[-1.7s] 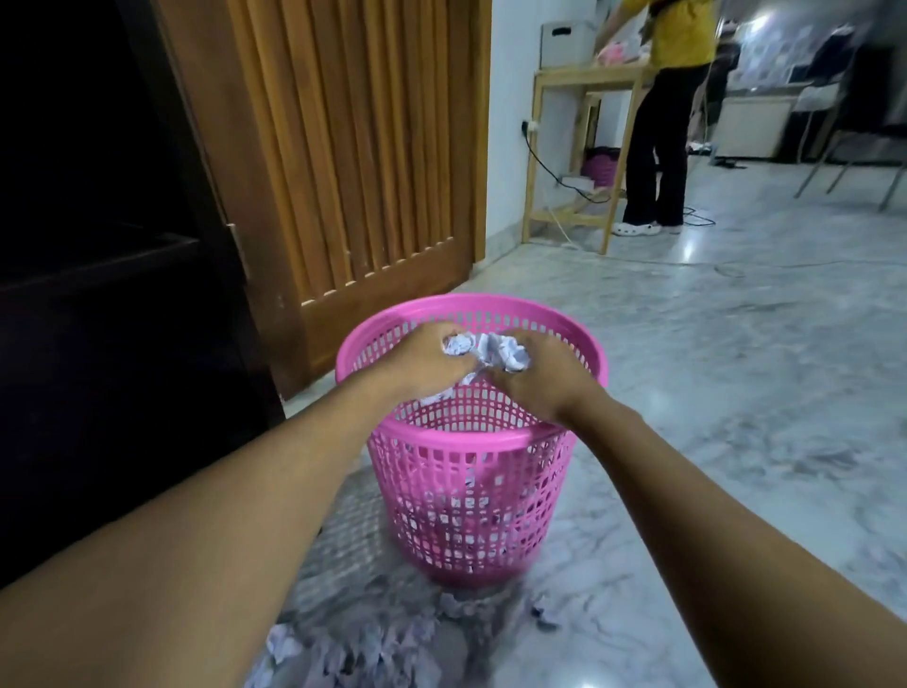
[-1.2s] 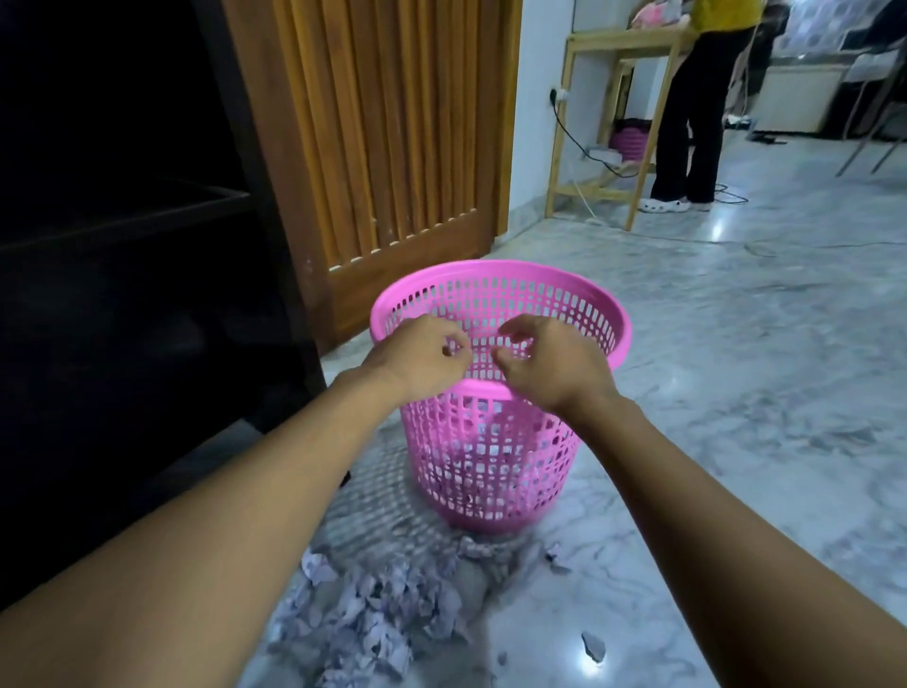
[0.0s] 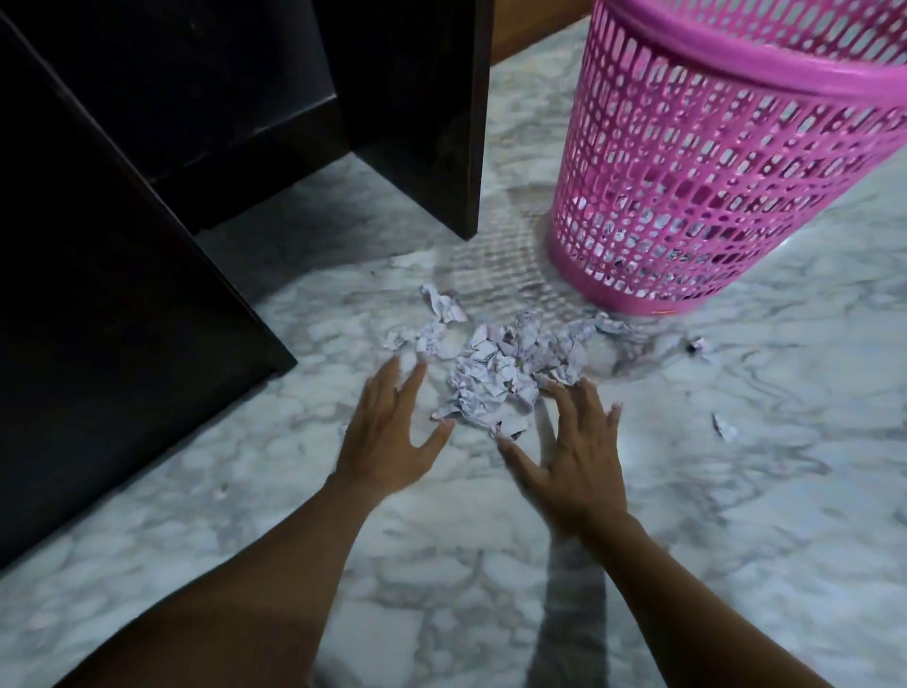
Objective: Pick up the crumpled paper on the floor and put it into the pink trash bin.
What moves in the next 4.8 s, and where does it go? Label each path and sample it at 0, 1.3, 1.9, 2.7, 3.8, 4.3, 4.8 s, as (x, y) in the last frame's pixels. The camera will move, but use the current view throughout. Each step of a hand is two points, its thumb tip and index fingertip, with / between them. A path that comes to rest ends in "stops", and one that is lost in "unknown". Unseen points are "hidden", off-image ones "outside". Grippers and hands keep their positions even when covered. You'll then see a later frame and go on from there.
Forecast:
bunch of crumpled white paper: (499, 366) (490, 373) (492, 369) (559, 91) hidden hidden hidden
crumpled paper scrap: hidden hidden hidden (503, 409) (503, 409) (524, 392) (521, 411)
left hand: (450, 418)/(420, 357) (491, 385)/(489, 325) (489, 365)/(492, 351) (583, 76)/(581, 77) (685, 16)/outside (466, 430)/(441, 390) (446, 422)/(443, 422)
right hand: (504, 438)/(549, 382) (491, 405)/(496, 325) (497, 378)/(488, 337) (579, 106)/(570, 57) (765, 61)/(755, 45) (514, 397)/(510, 370) (516, 415)/(519, 413)

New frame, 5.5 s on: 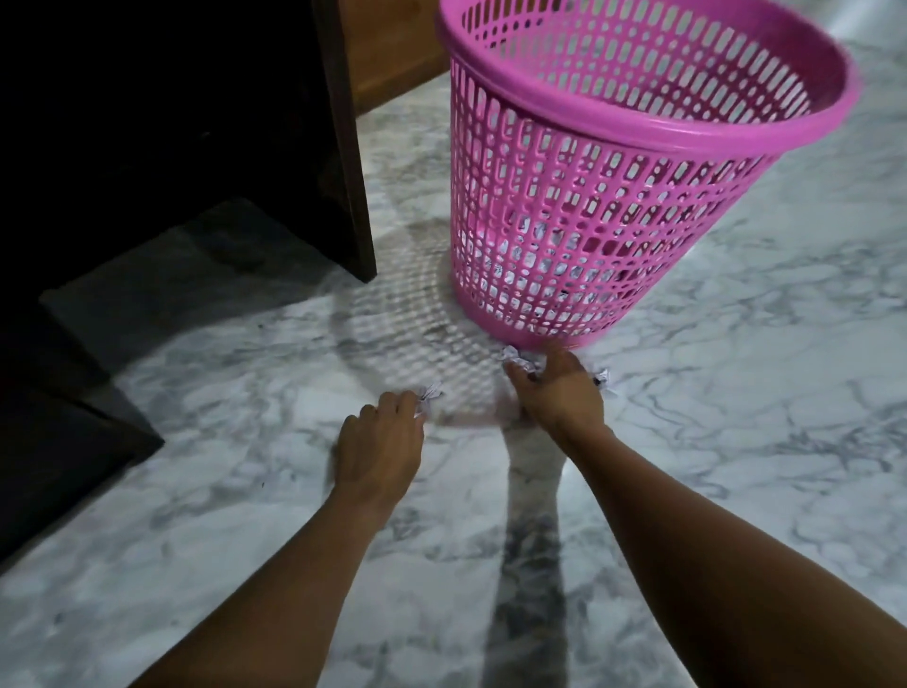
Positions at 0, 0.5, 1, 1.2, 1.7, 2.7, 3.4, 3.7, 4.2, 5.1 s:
pink plastic trash bin: (602, 167) (602, 167) (602, 167) (602, 167) (602, 167) (602, 167) (602, 167) (602, 167) (602, 167) (276, 315)
crumpled paper scrap: (427, 396) (423, 394) (483, 392) (499, 398) (558, 428) (671, 335) hidden hidden hidden hidden
small crumpled paper ball: (602, 377) (602, 377) (602, 377) (628, 386) (662, 387) (879, 296) hidden hidden hidden hidden
left hand: (411, 423)/(399, 422) (404, 406)/(407, 405) (487, 398)/(495, 409) (524, 398)/(506, 414) (578, 427)/(583, 417) (686, 317)/(668, 322) (639, 57)/(608, 49) (504, 78)/(461, 37) (273, 214)/(243, 168) outside
right hand: (507, 359)/(532, 348) (526, 374)/(522, 375) (645, 381)/(650, 429) (610, 379)/(626, 388) (649, 388)/(658, 410) (865, 268)/(848, 313) (721, 7)/(722, 4) (764, 92)/(778, 53) (730, 65)/(705, 55) (413, 90)/(384, 50)

